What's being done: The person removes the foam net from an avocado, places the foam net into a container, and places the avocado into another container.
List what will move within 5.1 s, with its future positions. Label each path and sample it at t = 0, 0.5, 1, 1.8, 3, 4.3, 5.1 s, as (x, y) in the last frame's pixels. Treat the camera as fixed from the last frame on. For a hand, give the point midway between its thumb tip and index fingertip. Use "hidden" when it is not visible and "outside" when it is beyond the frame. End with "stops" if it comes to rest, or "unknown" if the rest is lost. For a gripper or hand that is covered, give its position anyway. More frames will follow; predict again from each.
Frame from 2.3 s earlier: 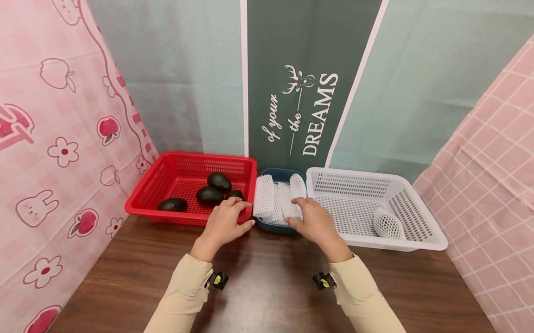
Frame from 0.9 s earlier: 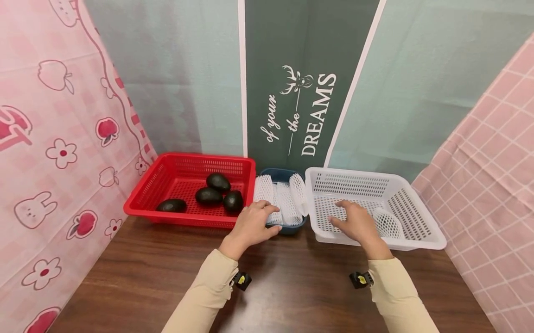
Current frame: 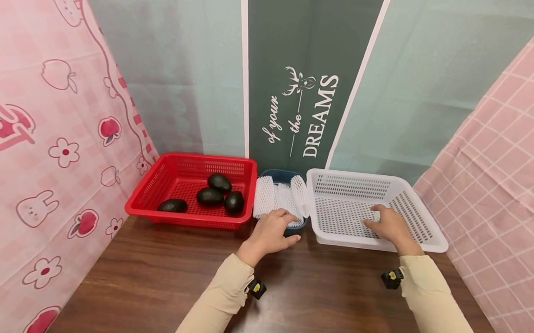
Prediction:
dark green avocado: (387, 225) (386, 224) (385, 224) (384, 224) (387, 218) (364, 213) (347, 214)
white foam net sleeve: (380, 217) (384, 221) (383, 222) (383, 222) (386, 216) (362, 210) (346, 211)
left hand: (304, 230) (313, 232) (322, 235) (328, 237) (328, 235) (319, 238) (294, 241)
right hand: (377, 217) (388, 218) (391, 221) (386, 225) (389, 217) (364, 215) (357, 213)

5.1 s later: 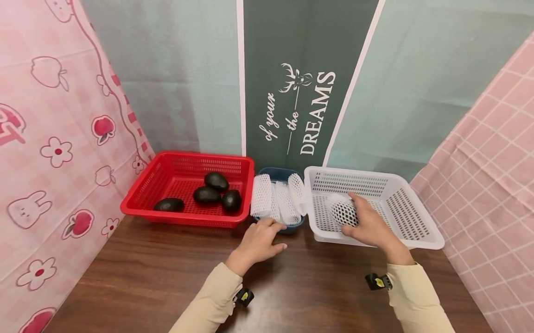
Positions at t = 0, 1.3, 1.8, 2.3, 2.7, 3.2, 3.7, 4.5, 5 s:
dark green avocado: (344, 212) (312, 220) (299, 228) (286, 235) (279, 238) (272, 242) (268, 245) (272, 242) (274, 242)
white foam net sleeve: (342, 210) (310, 218) (297, 227) (285, 234) (277, 237) (271, 241) (267, 244) (271, 242) (274, 242)
left hand: (291, 239) (262, 242) (254, 245) (245, 248) (238, 247) (229, 247) (225, 249) (224, 245) (239, 247)
right hand: (354, 211) (319, 221) (305, 229) (293, 238) (286, 241) (280, 246) (278, 247) (279, 244) (285, 243)

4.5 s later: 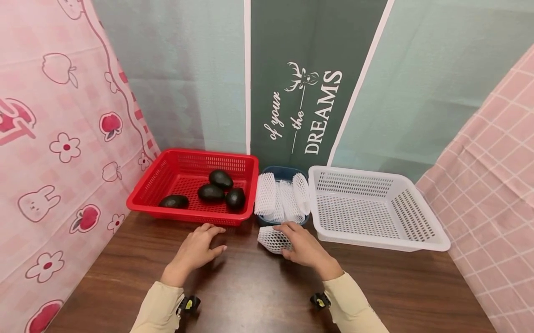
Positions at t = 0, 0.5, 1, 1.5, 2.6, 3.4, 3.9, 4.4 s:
left hand: (228, 242) (243, 245) (255, 241) (260, 238) (271, 242) (272, 247) (267, 247) (268, 244)
right hand: (283, 243) (289, 242) (296, 243) (302, 245) (304, 244) (304, 244) (306, 246) (308, 247)

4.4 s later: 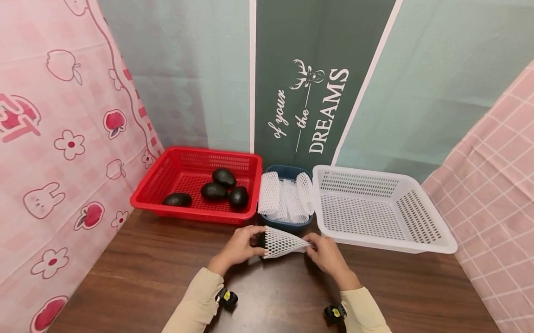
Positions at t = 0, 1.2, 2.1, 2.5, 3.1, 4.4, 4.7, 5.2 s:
dark green avocado: (272, 242) (270, 242) (269, 243) (266, 243) (261, 243) (240, 243) (234, 242) (225, 242)
white foam net sleeve: (283, 242) (281, 243) (281, 244) (285, 244) (296, 245) (290, 231) (289, 219) (291, 195)
left hand: (271, 244) (271, 245) (272, 246) (271, 247) (262, 248) (241, 246) (234, 248) (225, 247)
right hand: (312, 247) (298, 244) (299, 247) (304, 248) (316, 249) (312, 235) (308, 222) (308, 200)

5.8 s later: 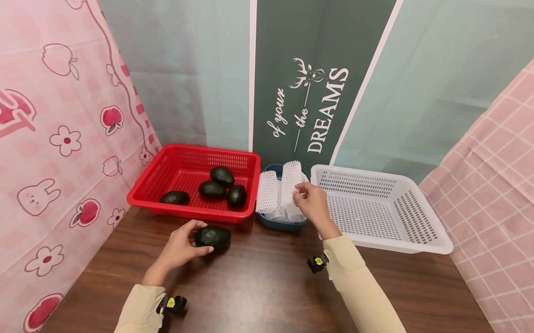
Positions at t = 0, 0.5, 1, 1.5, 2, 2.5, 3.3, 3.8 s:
dark green avocado: (213, 238) (209, 238) (204, 238) (207, 237) (210, 225) (217, 213) (218, 195) (220, 200)
left hand: (213, 241) (209, 241) (204, 243) (206, 240) (209, 229) (216, 215) (219, 194) (219, 195)
right hand: (302, 191) (300, 193) (300, 205) (292, 213) (276, 215) (263, 215) (249, 213) (250, 215)

